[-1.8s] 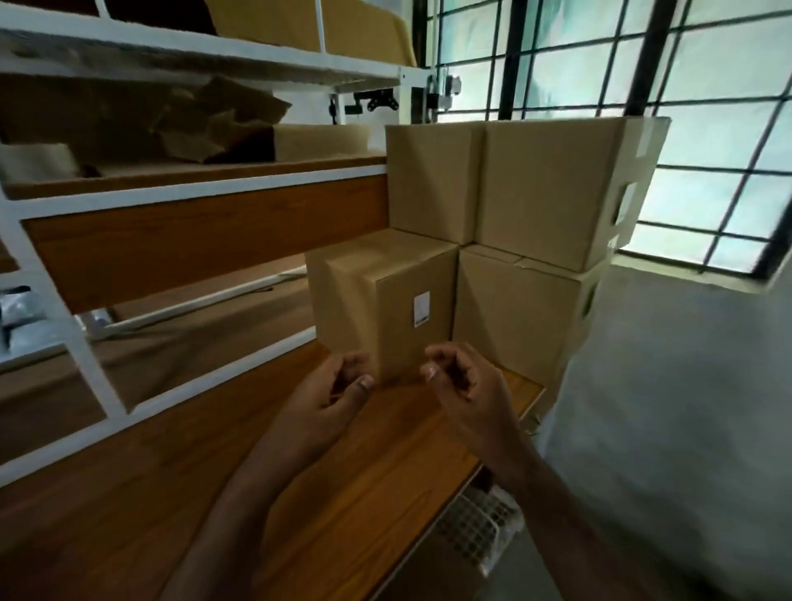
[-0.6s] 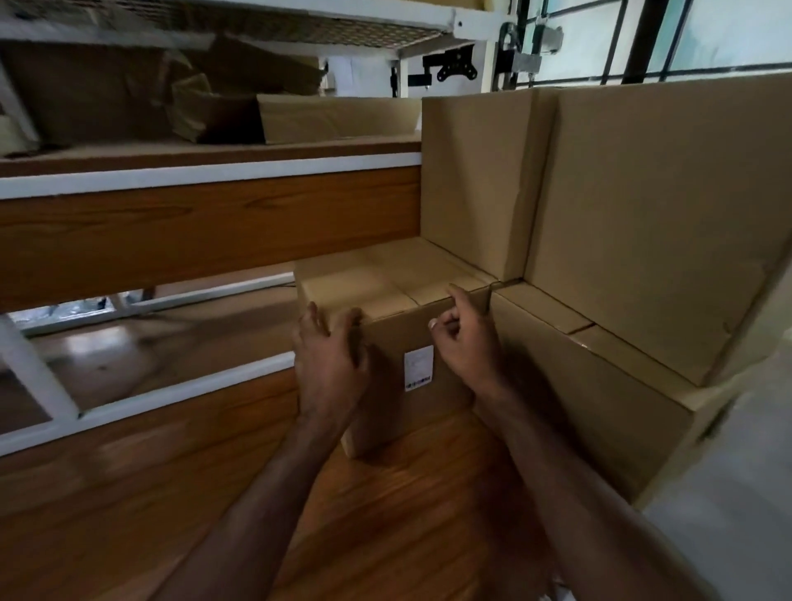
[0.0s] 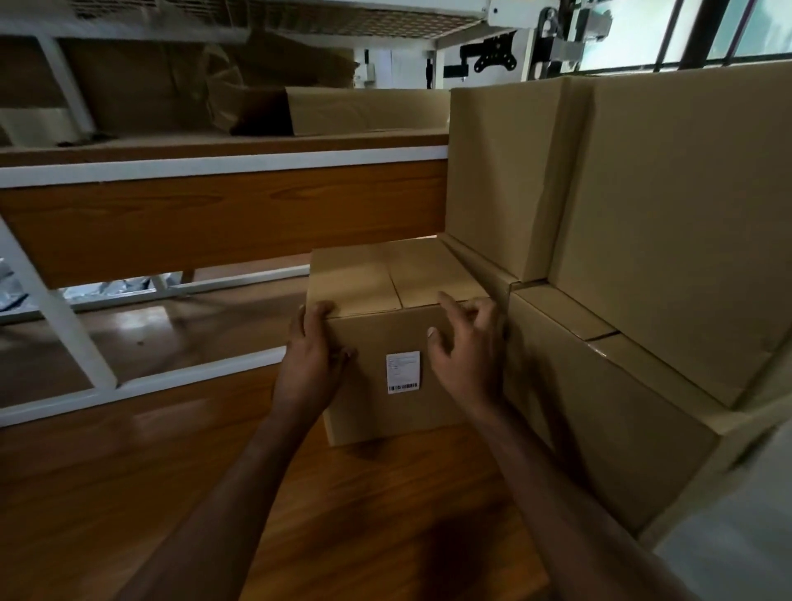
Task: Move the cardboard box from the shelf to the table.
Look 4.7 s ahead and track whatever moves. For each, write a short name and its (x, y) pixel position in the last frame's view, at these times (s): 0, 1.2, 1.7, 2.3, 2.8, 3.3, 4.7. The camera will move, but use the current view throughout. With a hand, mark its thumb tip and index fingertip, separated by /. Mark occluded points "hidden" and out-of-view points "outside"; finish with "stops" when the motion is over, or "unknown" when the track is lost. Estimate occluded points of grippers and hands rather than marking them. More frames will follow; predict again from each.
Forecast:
taped cardboard box: (396, 341) (7, 466) outside outside outside outside outside
white barcode label: (403, 372) (4, 445) outside outside outside outside outside
left hand: (350, 350)/(327, 303) outside outside outside outside outside outside
right hand: (432, 328)/(445, 290) (98, 401)/(140, 344) outside outside outside outside outside

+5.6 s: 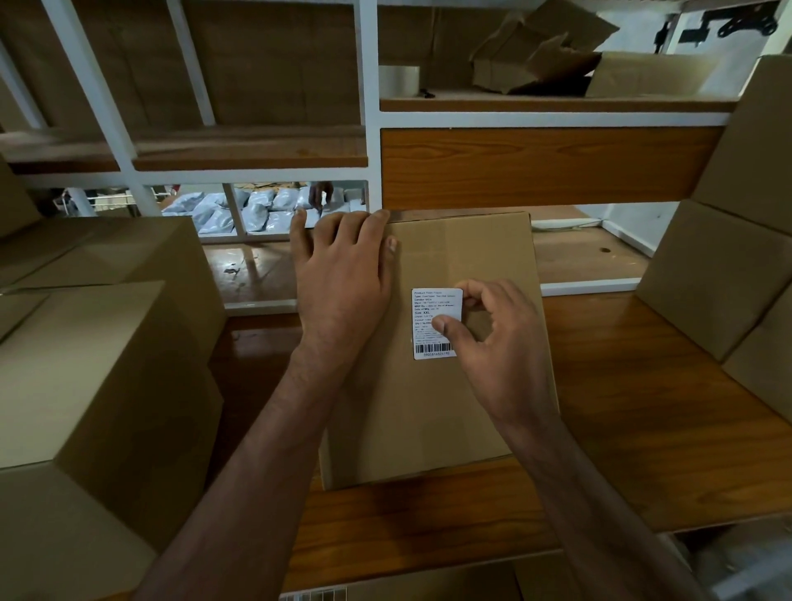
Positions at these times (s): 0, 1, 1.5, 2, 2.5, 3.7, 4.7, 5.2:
taped cardboard box: (436, 347) (428, 341) (433, 331) (435, 329) (432, 326) (429, 331) (437, 338) (441, 371)
white barcode label: (436, 323) (451, 294) (425, 292) (402, 242) (361, 211) (368, 224) (371, 229) (338, 259)
left hand: (389, 234)/(377, 211) (396, 249)/(405, 250) (394, 280)/(399, 278) (371, 230)/(372, 241) (334, 197)/(344, 212) (334, 216)/(342, 227) (335, 219)/(342, 233) (305, 261)/(309, 262)
right hand: (438, 319)/(457, 290) (475, 281)/(479, 270) (446, 279)/(449, 265) (457, 296)/(460, 267) (436, 309)/(444, 281) (431, 315)/(432, 284) (452, 348)/(441, 325) (464, 334)/(537, 278)

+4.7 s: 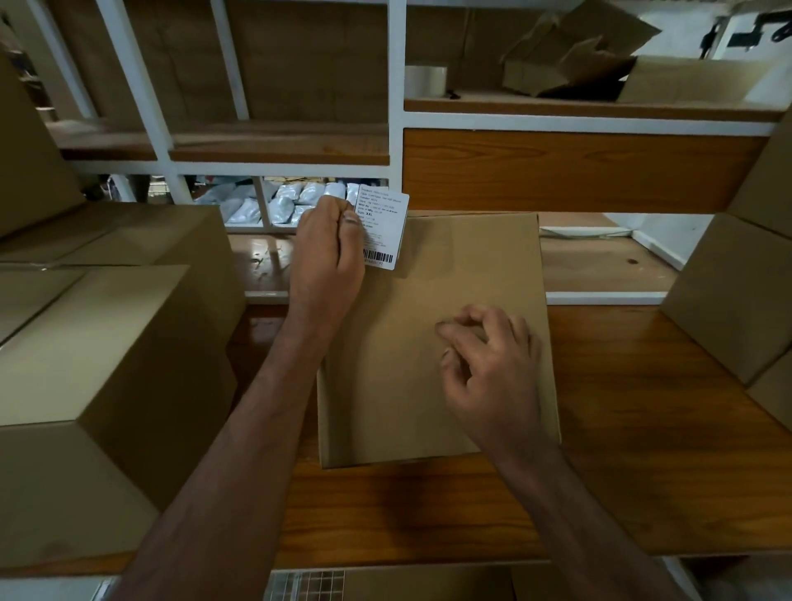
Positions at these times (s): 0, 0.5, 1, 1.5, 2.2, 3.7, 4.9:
taped cardboard box: (437, 337) (438, 369) (453, 382) (453, 398) (426, 375) outside (158, 162)
white barcode label: (380, 227) (344, 254) (321, 282) (321, 376) (308, 370) outside outside
left hand: (346, 215)/(352, 229) (313, 254)/(317, 255) (289, 297)/(305, 291) (297, 384)/(313, 377) (285, 386)/(303, 379) outside outside
right hand: (452, 348)/(444, 325) (465, 335)/(543, 284) (475, 363)/(541, 309) (480, 423)/(552, 366) (469, 390)/(520, 342) (67, 167)/(129, 121) outside

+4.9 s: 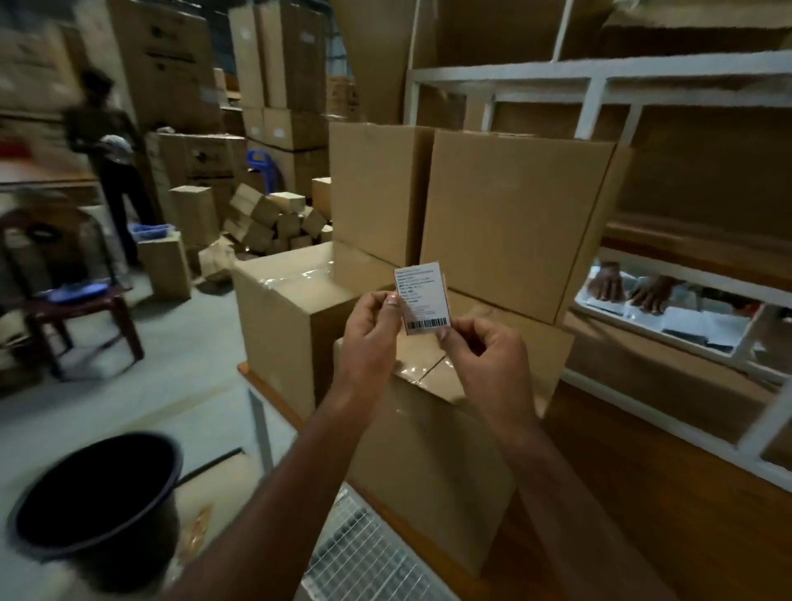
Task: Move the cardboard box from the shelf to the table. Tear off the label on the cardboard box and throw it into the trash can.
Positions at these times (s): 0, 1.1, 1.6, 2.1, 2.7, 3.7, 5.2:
white barcode label: (422, 297) (92, 472) hidden hidden hidden hidden hidden
left hand: (390, 298)/(403, 297) (27, 511)/(38, 506) (40, 518)/(52, 509) (172, 408)/(185, 402) (679, 583)/outside unknown
right hand: (442, 330)/(437, 323) (105, 468)/(109, 474) (117, 485)/(119, 489) (206, 418)/(206, 409) outside unknown

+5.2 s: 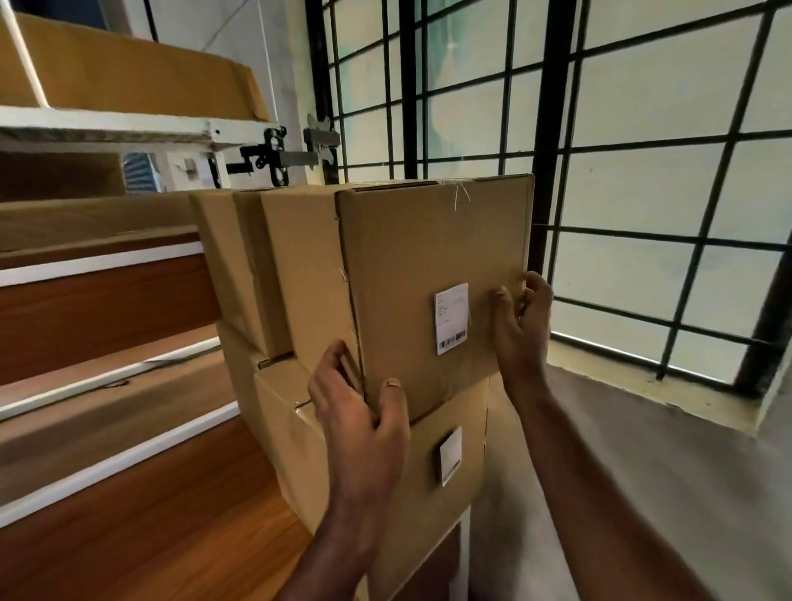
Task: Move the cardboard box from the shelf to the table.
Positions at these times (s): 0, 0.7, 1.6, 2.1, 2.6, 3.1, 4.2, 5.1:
taped cardboard box: (402, 297) (343, 311) hidden outside outside outside hidden hidden
white barcode label: (452, 318) (344, 350) hidden outside hidden outside outside outside
left hand: (389, 375)/(338, 337) (270, 388)/(177, 335) unknown
right hand: (498, 283)/(520, 272) (467, 313)/(504, 278) outside outside outside outside outside outside

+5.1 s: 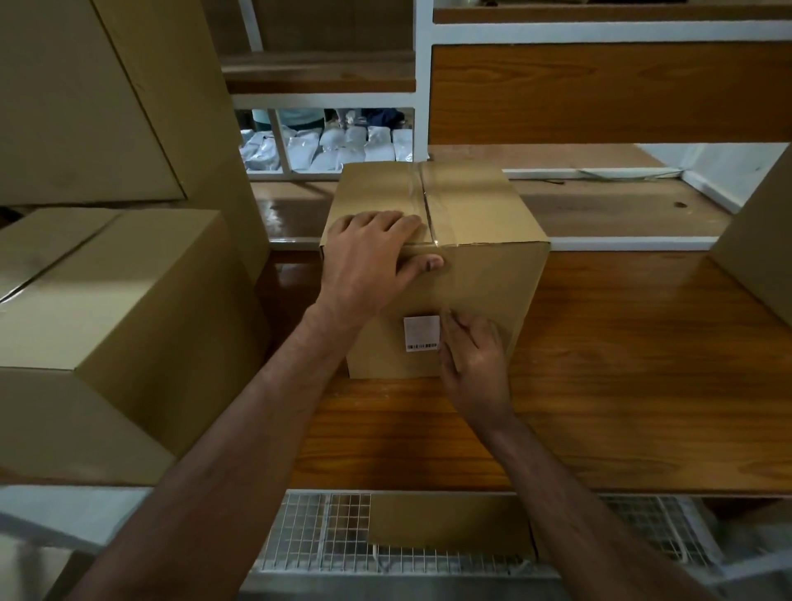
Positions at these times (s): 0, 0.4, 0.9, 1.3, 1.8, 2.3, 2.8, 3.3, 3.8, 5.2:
white barcode label: (422, 333) (422, 333) (422, 333) (422, 333) (418, 337) (419, 336) (419, 340) (418, 351) (442, 337) (403, 276)
left hand: (439, 255)/(412, 215) (440, 253)/(411, 220) (440, 253)/(412, 219) (440, 252)/(413, 217) (439, 252)/(410, 216) (439, 253)/(412, 215) (439, 253)/(411, 215) (438, 253)/(410, 215) (410, 299)/(417, 275) (376, 264)/(386, 249)
right hand: (446, 341)/(447, 314) (443, 346)/(449, 312) (445, 343)/(456, 307) (444, 341)/(446, 314) (439, 333)/(438, 324) (438, 335)/(446, 313) (441, 340)/(440, 336) (441, 351)/(437, 350) (467, 337)/(466, 326) (414, 374)/(420, 334)

